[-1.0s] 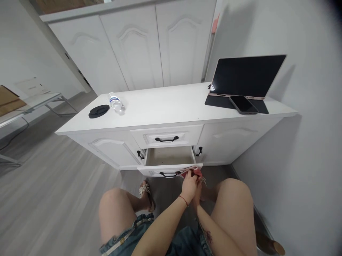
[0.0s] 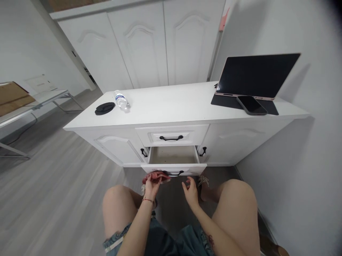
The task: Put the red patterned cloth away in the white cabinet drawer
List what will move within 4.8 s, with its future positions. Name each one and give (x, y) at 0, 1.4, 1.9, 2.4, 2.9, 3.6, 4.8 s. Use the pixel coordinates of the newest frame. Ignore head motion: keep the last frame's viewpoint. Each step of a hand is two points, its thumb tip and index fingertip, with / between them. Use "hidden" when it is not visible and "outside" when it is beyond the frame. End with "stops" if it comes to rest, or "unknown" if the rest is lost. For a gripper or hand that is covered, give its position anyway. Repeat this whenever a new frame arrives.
red patterned cloth: (157, 176) (156, 184) (160, 183) (164, 184) (169, 185) (171, 189) (162, 185)
white drawer with black handle: (173, 171) (172, 160) (169, 152) (167, 155) stops
left hand: (153, 174)/(153, 174) (154, 181)/(153, 181) (161, 182)/(161, 180) (167, 184)/(168, 183) (170, 186)/(168, 186) (168, 197)/(166, 184) (162, 184)/(162, 183)
right hand: (184, 182)/(187, 178) (174, 167)/(176, 165) (173, 156)/(175, 155) (172, 179)/(170, 169) (175, 189)/(172, 186) (176, 184)/(176, 182) (175, 160)/(176, 153)

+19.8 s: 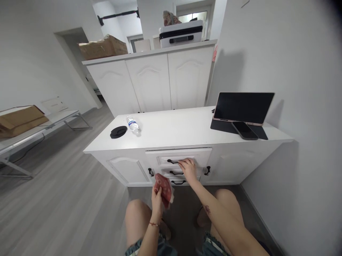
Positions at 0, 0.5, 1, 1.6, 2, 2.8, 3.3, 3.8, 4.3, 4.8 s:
red patterned cloth: (164, 190) (167, 202) (171, 215) (174, 222) (175, 221) (182, 228) (160, 191) (174, 183) (175, 184) (191, 187)
white drawer with black handle: (177, 172) (177, 172) (177, 172) (177, 172) (178, 173) (181, 189) (182, 204) stops
right hand: (180, 164)/(178, 162) (180, 166)/(179, 159) (188, 216)/(186, 215) (188, 187)/(184, 179) (182, 178)/(179, 172) (183, 196)/(179, 193) (184, 213)/(181, 214) unknown

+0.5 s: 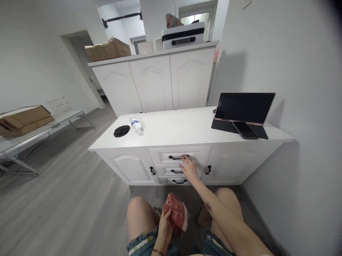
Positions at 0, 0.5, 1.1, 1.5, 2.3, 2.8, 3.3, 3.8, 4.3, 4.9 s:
red patterned cloth: (168, 198) (172, 211) (174, 217) (175, 217) (182, 223) (161, 187) (175, 181) (176, 182) (192, 185) (186, 171)
white drawer with black handle: (178, 171) (178, 171) (178, 171) (179, 171) (182, 186) (182, 201) stops
right hand: (181, 164)/(180, 157) (189, 213)/(187, 212) (189, 185)/(185, 177) (183, 176)/(180, 170) (183, 193)/(179, 191) (185, 210)/(181, 211) unknown

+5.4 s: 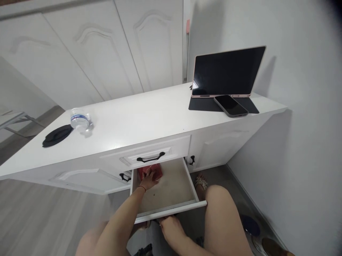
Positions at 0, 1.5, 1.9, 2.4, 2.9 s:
red patterned cloth: hidden (156, 203) (155, 210) (106, 225) (97, 246)
white drawer with black handle: (163, 214) (165, 215) (165, 213) (164, 217) (161, 198)
right hand: (165, 224)/(160, 225) (171, 226)/(166, 222) (193, 212)/(190, 210) (201, 207)/(201, 204) (193, 187)/(195, 186)

